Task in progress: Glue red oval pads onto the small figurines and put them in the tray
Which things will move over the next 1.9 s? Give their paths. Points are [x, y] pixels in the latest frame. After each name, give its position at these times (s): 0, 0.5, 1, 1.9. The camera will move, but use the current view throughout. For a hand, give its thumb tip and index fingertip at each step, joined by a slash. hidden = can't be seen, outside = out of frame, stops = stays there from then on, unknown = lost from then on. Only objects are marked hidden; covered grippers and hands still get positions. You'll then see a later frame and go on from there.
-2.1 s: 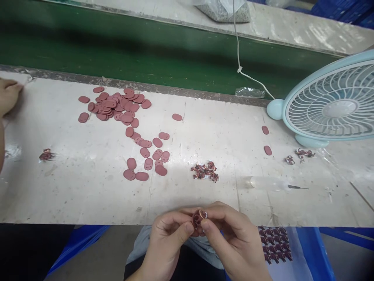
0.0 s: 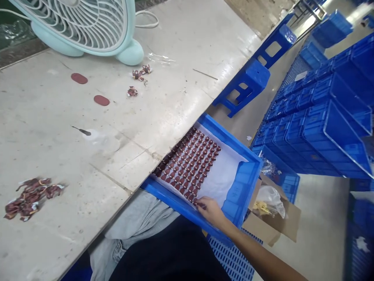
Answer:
clear glue bottle with needle tip: [104, 140] [104, 140] [104, 140] [69, 209]
right hand: [195, 205]/[195, 203] [194, 205]/[195, 204] [107, 215]/[92, 231] [18, 210]/[9, 230]

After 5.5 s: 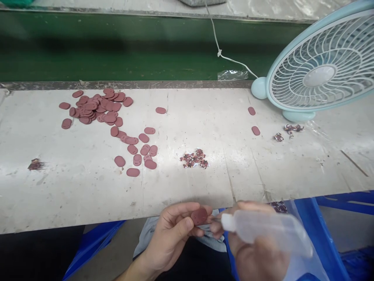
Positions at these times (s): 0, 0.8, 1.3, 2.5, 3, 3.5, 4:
red oval pad: [199, 216] [171, 205] [166, 205] [185, 207] [190, 212] stops
small dark red figurine: hidden hidden [208, 173] [203, 210] [195, 213] stops
left hand: [193, 218]/[198, 206] [166, 205]/[171, 194] [161, 205]/[168, 195] [179, 211]/[184, 200] [188, 220]/[186, 213] [188, 219]/[187, 222] [186, 217]/[185, 220]

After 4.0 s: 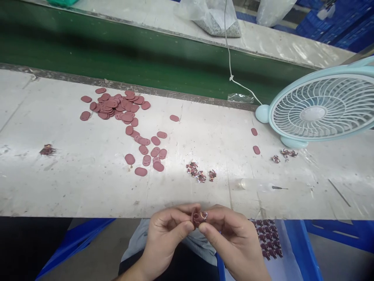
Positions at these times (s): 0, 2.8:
right hand: [201, 226]/[201, 222] [281, 216]/[244, 211]

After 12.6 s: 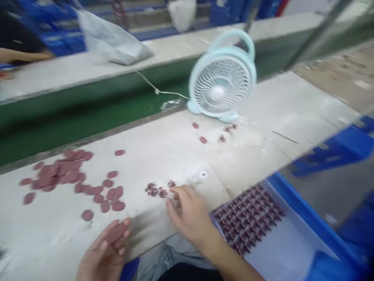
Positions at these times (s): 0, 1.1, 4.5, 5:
small dark red figurine: [171, 185] [168, 190] [246, 265] [244, 262]
right hand: [165, 204]/[164, 194] [170, 192]/[172, 187] [244, 266]/[244, 260] [241, 263]/[242, 257]

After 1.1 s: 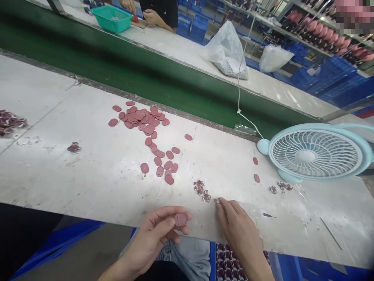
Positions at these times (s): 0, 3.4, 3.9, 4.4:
small dark red figurine: [217, 201] outside outside hidden
right hand: [221, 206]/[219, 201] outside outside [269, 268]/[236, 255]

